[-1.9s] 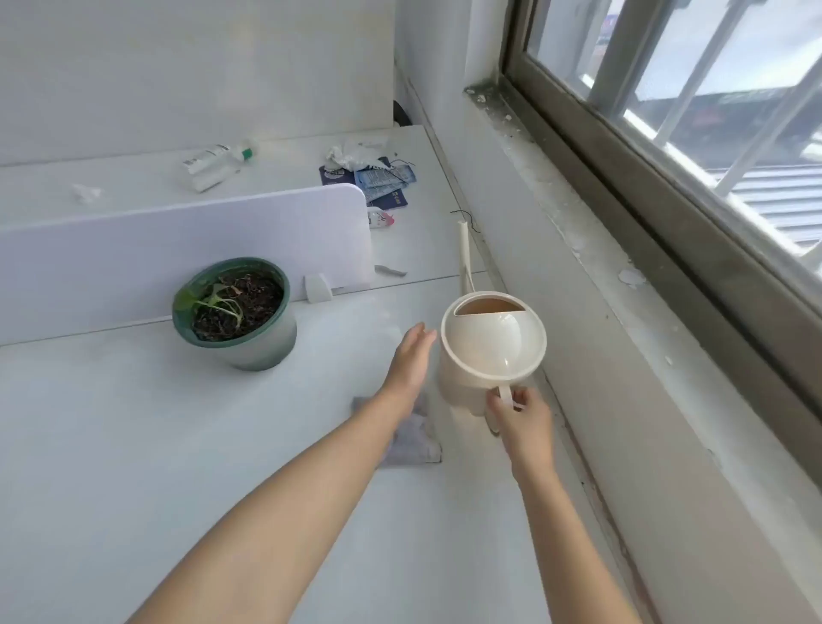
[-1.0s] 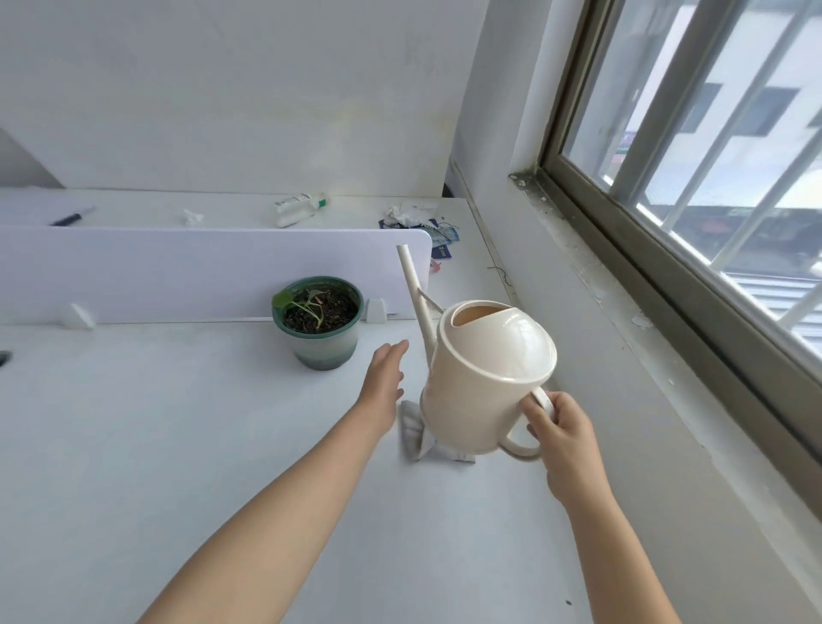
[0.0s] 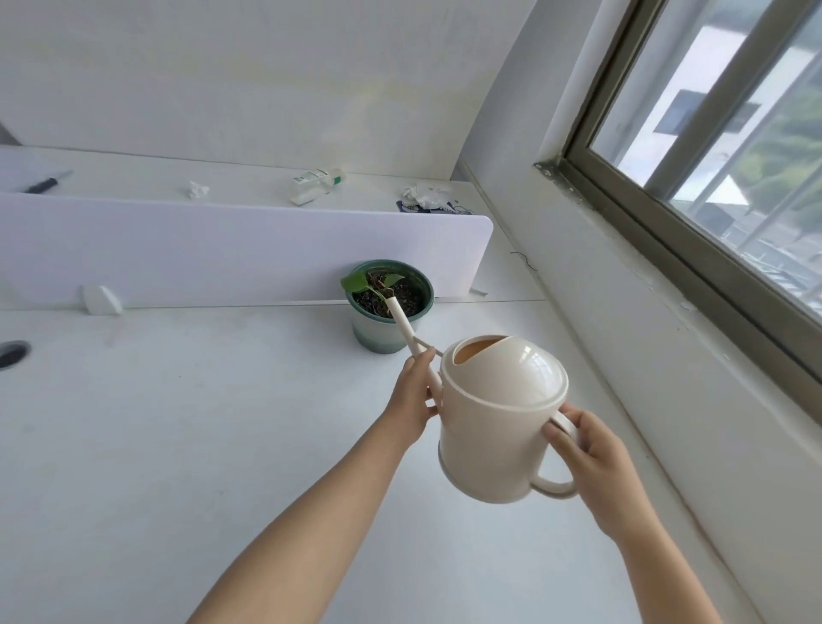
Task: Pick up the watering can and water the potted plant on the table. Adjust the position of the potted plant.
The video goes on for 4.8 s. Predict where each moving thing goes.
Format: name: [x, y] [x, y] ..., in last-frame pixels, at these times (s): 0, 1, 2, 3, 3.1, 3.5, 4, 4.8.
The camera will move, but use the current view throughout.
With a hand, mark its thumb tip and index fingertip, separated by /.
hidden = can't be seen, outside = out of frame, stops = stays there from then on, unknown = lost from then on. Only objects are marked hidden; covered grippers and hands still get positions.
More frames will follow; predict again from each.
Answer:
cream watering can: [498, 414] [513, 382] [471, 400] [308, 478] [297, 490] [273, 505] [284, 514] [284, 514]
left hand: [436, 350]/[443, 353] [451, 323]/[464, 331] [417, 329]/[426, 349] [196, 449]/[221, 450] [179, 461]/[206, 459] [154, 488]/[195, 487] [242, 367]/[230, 350] [346, 274]/[361, 280]
right hand: [544, 424]/[537, 414] [545, 372]/[544, 369] [502, 406]/[500, 407] [362, 496]/[366, 502] [351, 507]/[354, 509] [333, 515]/[336, 506] [400, 404]/[403, 383] [421, 299]/[428, 288]

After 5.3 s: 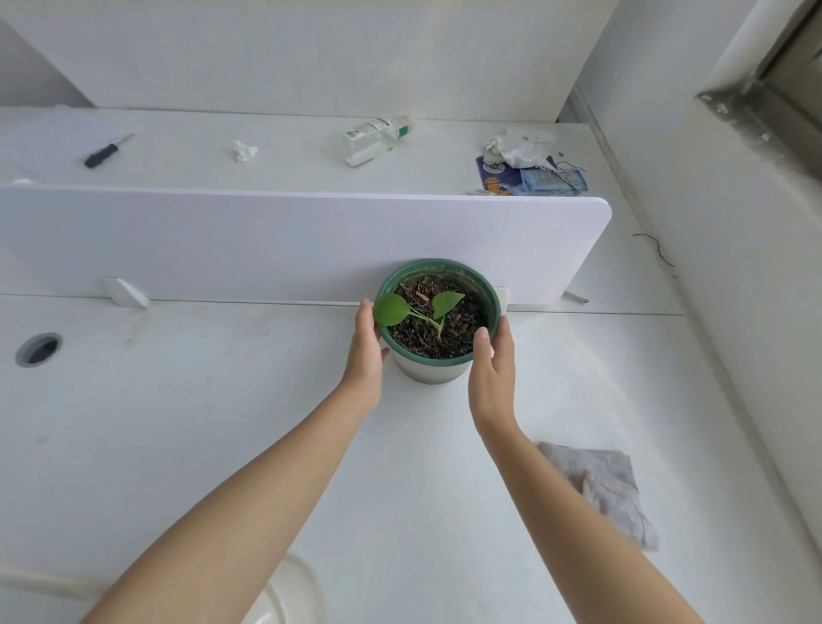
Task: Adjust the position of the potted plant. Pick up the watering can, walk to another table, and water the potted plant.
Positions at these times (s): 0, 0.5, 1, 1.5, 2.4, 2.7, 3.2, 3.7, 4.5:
cream watering can: [283, 597] [283, 597] [283, 597] [269, 577] [291, 561] [277, 570] outside outside hidden
left hand: [363, 302]/[398, 299] [383, 318]/[385, 318] outside/[64, 564] outside [43, 588]/[69, 533] outside outside unknown
right hand: [480, 330]/[499, 312] [493, 315]/[515, 303] [384, 534]/[371, 497] outside outside outside outside unknown

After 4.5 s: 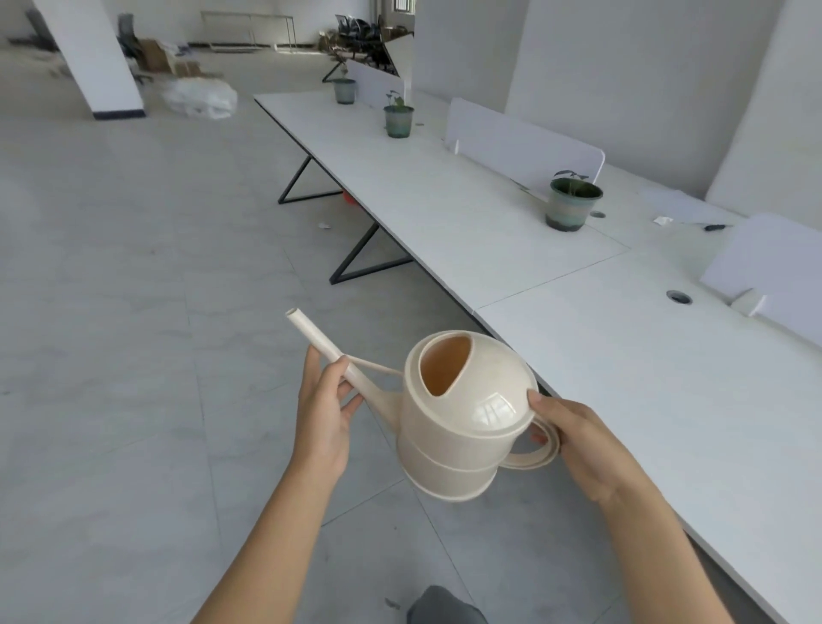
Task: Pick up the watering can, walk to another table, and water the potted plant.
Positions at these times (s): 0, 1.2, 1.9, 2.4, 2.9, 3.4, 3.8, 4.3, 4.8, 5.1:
cream watering can: [462, 412] [361, 232] [416, 211] [456, 214] [477, 208] [509, 209] [534, 212] [543, 211] [562, 211] [566, 206]
left hand: [346, 356]/[336, 332] [301, 192]/[301, 187] [380, 173]/[381, 170] [435, 176]/[439, 179] [475, 174]/[484, 177] [515, 178]/[519, 175] [539, 185]/[539, 183] [548, 191]/[548, 191] [568, 191]/[565, 191] [573, 189]/[566, 183]
right hand: [514, 404]/[515, 419] [362, 189]/[374, 229] [425, 186]/[426, 200] [461, 181]/[463, 201] [474, 182]/[469, 188] [511, 177]/[504, 193] [535, 157]/[539, 205] [539, 142]/[551, 204] [565, 175]/[557, 174] [568, 172]/[559, 169]

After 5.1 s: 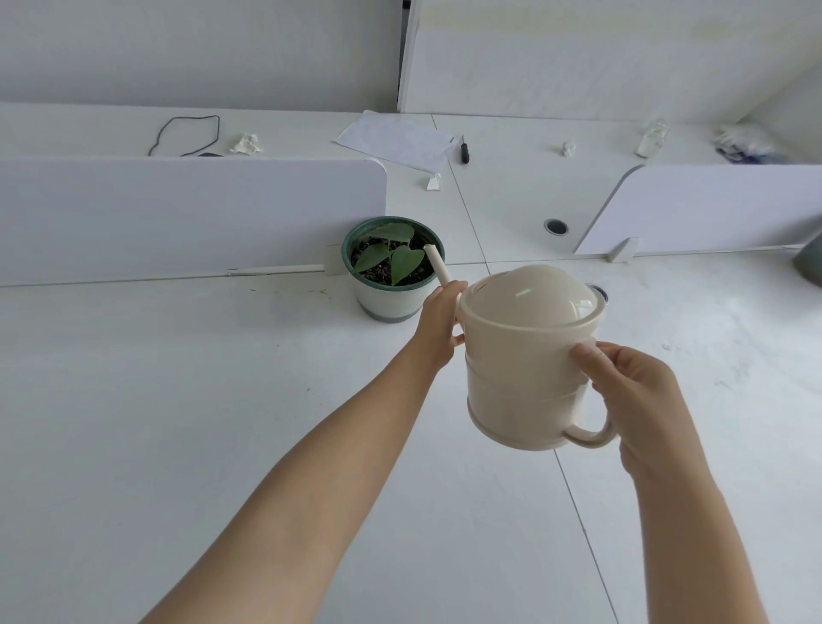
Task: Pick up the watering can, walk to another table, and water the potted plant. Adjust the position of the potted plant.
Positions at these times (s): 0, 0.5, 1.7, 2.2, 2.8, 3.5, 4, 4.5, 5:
cream watering can: [529, 356] [482, 365] [501, 436] [423, 481] [358, 509] stops
left hand: [470, 297]/[462, 301] [422, 306]/[422, 306] [430, 345]/[434, 349] [311, 420]/[318, 414] [224, 489]/[228, 480] [258, 367]/[264, 349] [337, 251]/[338, 251] [321, 262]/[334, 265] [346, 247]/[348, 255]
right hand: [575, 343]/[571, 361] [522, 350]/[516, 369] [546, 473]/[550, 492] [489, 518]/[491, 529] [428, 534]/[426, 529] [452, 382]/[441, 369] [434, 273]/[431, 263] [452, 257]/[433, 254] [439, 248]/[429, 244]

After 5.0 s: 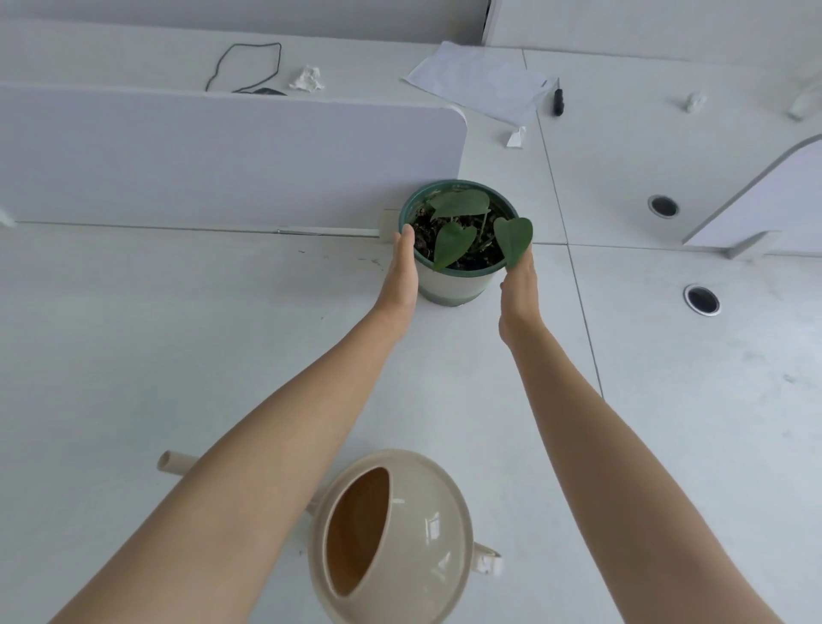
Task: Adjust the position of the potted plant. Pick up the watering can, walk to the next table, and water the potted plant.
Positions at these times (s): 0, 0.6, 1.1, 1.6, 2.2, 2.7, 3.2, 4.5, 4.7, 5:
cream watering can: [392, 540] [392, 540] [392, 540] [387, 540] outside outside hidden hidden hidden hidden
left hand: [409, 221]/[408, 227] [143, 435]/[214, 424] [204, 510]/[199, 470] [243, 469]/[237, 431] [121, 588]/[145, 527] outside unknown
right hand: [522, 231]/[508, 223] [534, 423]/[508, 441] [458, 554]/[451, 515] [439, 554]/[459, 567] outside outside unknown

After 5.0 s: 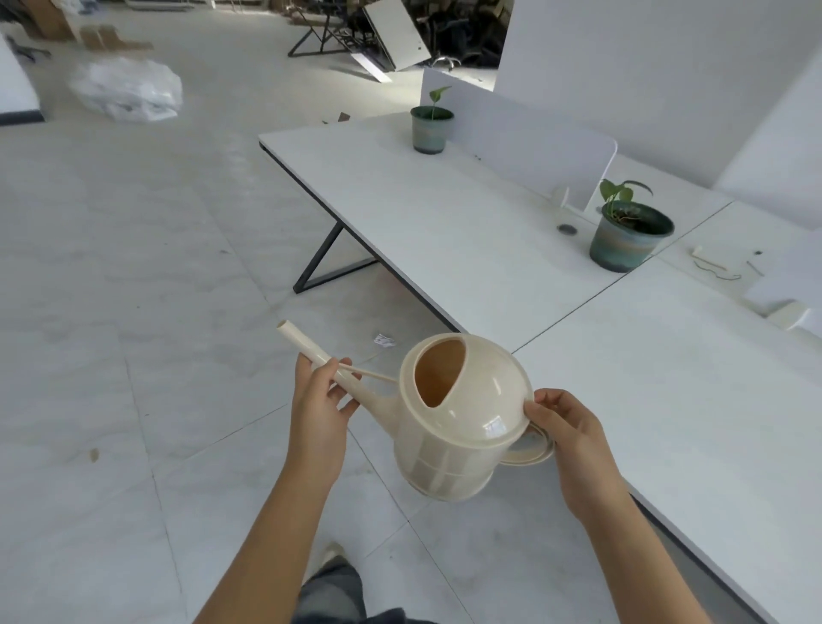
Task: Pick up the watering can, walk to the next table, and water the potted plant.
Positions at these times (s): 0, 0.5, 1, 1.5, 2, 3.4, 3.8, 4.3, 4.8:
cream watering can: [460, 414] [445, 319] [540, 253] [576, 245] [605, 250] [636, 249] [633, 246] [583, 262] [535, 252]
left hand: [332, 357]/[325, 335] [371, 263]/[376, 255] [485, 208]/[487, 199] [540, 202]/[535, 192] [587, 212]/[595, 203] [636, 228]/[636, 233] [637, 223]/[631, 221] [572, 221]/[577, 227] [512, 212]/[513, 215]
right hand: [526, 409]/[525, 407] [491, 328]/[497, 331] [579, 264]/[579, 271] [606, 248]/[608, 257] [633, 245]/[630, 243] [656, 226]/[666, 200] [648, 228]/[658, 208] [598, 260]/[605, 257] [556, 266]/[560, 257]

